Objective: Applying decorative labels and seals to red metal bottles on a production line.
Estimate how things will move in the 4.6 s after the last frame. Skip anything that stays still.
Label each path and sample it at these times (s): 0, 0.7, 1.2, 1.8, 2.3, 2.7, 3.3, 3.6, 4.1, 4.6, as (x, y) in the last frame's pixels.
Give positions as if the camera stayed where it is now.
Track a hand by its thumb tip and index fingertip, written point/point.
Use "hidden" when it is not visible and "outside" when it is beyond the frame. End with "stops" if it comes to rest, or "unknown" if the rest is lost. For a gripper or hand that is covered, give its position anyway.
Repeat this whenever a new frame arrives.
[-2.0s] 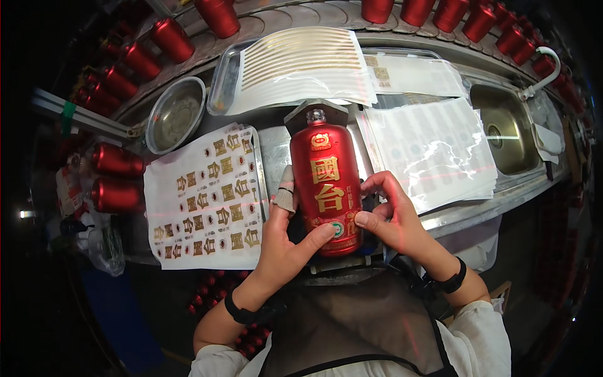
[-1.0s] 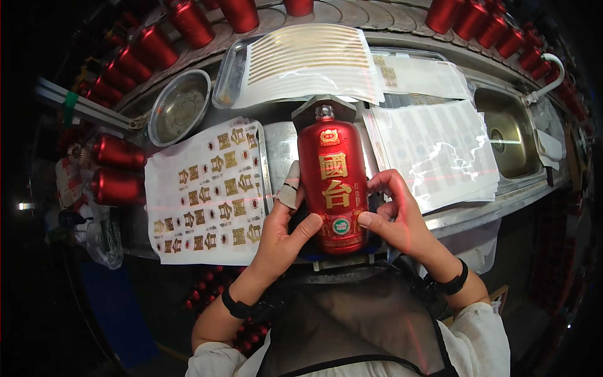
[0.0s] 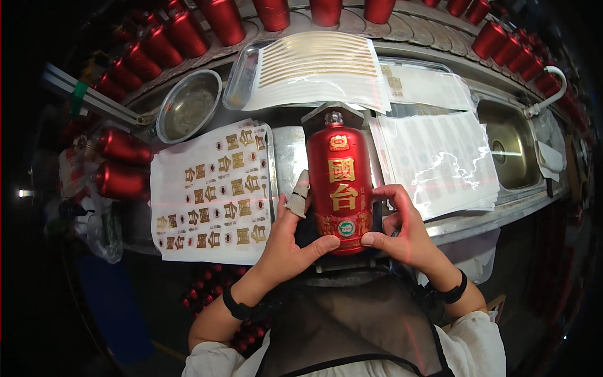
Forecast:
blue squeegee card: hidden (370, 224) (368, 233) (342, 253) (378, 227) (396, 215) (358, 289) (386, 260) (374, 256) (373, 259)
left hand: (336, 242)/(303, 178) (348, 239)/(321, 182) (341, 241)/(315, 179) (318, 239)/(302, 187) (331, 242)/(305, 186) (344, 267)/(314, 186) (343, 256)/(301, 173) (353, 254)/(323, 190) (338, 227)/(306, 175) (339, 226)/(309, 173)
right hand: (362, 241)/(376, 193) (366, 225)/(366, 206) (371, 243)/(369, 236) (337, 271)/(341, 278) (374, 222)/(381, 212) (388, 202)/(399, 196) (348, 289)/(329, 273) (377, 236)/(378, 243) (363, 223)/(374, 221) (358, 228)/(376, 220)

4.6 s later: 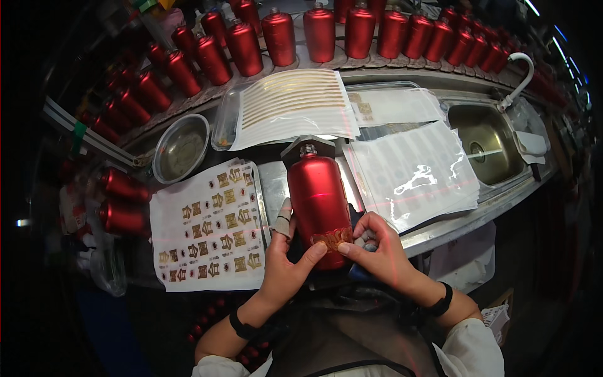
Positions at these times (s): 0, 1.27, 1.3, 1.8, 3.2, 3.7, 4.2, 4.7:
blue squeegee card: (361, 271) (331, 261) (330, 272) (351, 234) (362, 225) (364, 227) (379, 236) (355, 233)
left hand: (324, 245)/(293, 201) (312, 252)/(298, 210) (316, 258)/(302, 215) (334, 268)/(322, 229) (324, 268)/(313, 227) (327, 258)/(309, 213) (337, 268)/(295, 211) (323, 251)/(286, 200)
right hand: (343, 245)/(359, 236) (342, 281)/(324, 275) (344, 286)/(324, 280) (342, 235)/(346, 219) (353, 222)/(357, 210) (356, 224)/(363, 216) (382, 222)/(377, 220) (349, 229)/(351, 226)

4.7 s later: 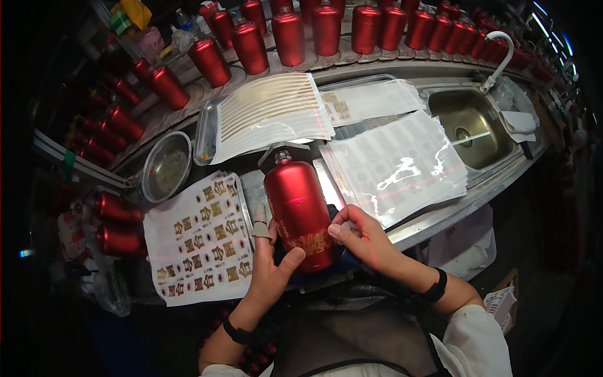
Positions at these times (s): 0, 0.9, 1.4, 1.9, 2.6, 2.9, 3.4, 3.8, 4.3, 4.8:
blue squeegee card: (339, 234) (366, 234) (338, 241) (361, 228) (347, 240) (346, 239) (351, 269) (339, 235) (334, 263) (352, 249)
left hand: (306, 254)/(268, 208) (318, 275)/(266, 209) (319, 268)/(270, 219) (317, 269)/(272, 214) (315, 267)/(310, 236) (307, 266)/(302, 236) (316, 267)/(306, 225) (311, 262)/(283, 216) (322, 262)/(304, 212) (319, 266)/(312, 222)
right hand: (332, 230)/(334, 227) (362, 216)/(362, 207) (333, 237)/(338, 220) (348, 221)/(355, 212) (350, 250)/(347, 242) (348, 253)/(341, 241) (351, 281)/(341, 274) (341, 249)/(336, 232) (339, 271)/(328, 260) (351, 259)/(347, 243)

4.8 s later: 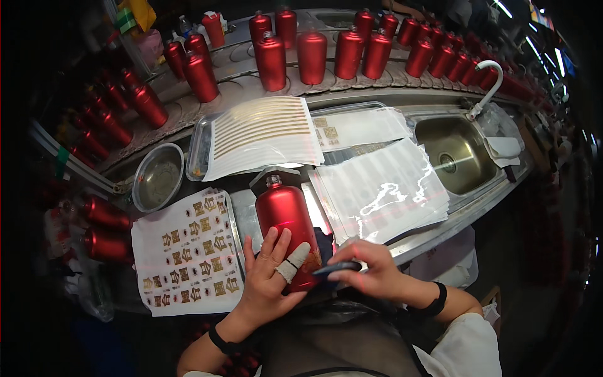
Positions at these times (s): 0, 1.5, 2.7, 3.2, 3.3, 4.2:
thin gold decal strip: hidden (273, 135) (344, 268) (318, 299) (318, 295) (321, 280)
left hand: (305, 285)/(300, 243) (257, 119)/(259, 93) (338, 273)/(359, 228) (298, 305)/(284, 266) (300, 307)/(282, 264) (295, 283)/(262, 242)
right hand: (335, 278)/(332, 264) (278, 139)/(285, 136) (345, 274)/(343, 271) (336, 293)/(342, 290) (337, 290)/(342, 288) (341, 275)/(348, 275)

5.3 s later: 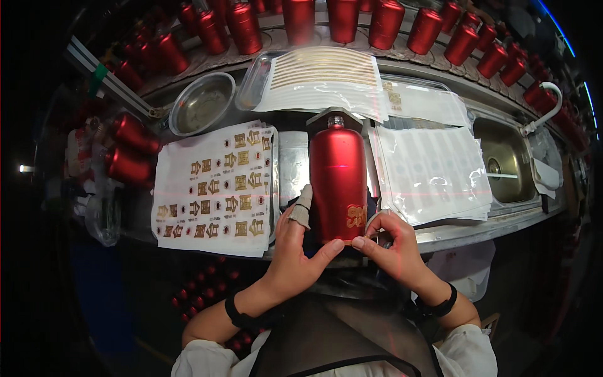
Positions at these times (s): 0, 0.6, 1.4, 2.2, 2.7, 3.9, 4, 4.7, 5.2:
thin gold decal strip: (348, 242) (338, 240) (331, 235) (339, 236) (350, 235) (343, 236) (338, 237) stops
left hand: (340, 244)/(307, 189) (324, 268)/(337, 240) (312, 262)/(318, 234) (315, 267)/(319, 237) (321, 262)/(335, 237) (324, 257)/(337, 236) (333, 254)/(348, 235) (310, 263)/(310, 235) (337, 242)/(354, 222)
right hand: (353, 243)/(373, 239) (344, 240)/(360, 236) (344, 238)/(361, 236) (357, 235)/(367, 235) (362, 232)/(366, 232) (362, 237)/(367, 237) (362, 236)/(366, 235) stops

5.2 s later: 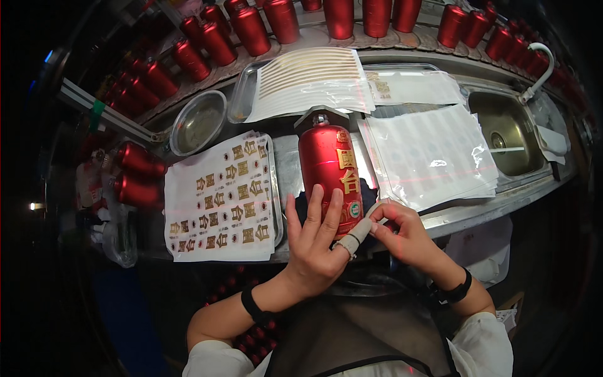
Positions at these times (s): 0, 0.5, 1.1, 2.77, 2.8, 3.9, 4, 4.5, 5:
left hand: (346, 241)/(359, 218) (320, 260)/(317, 237) (345, 236)/(347, 205) (318, 256)/(320, 238) (318, 255)/(322, 237) (319, 254)/(322, 236) (323, 252)/(329, 234) (345, 239)/(338, 203) (317, 256)/(318, 239)

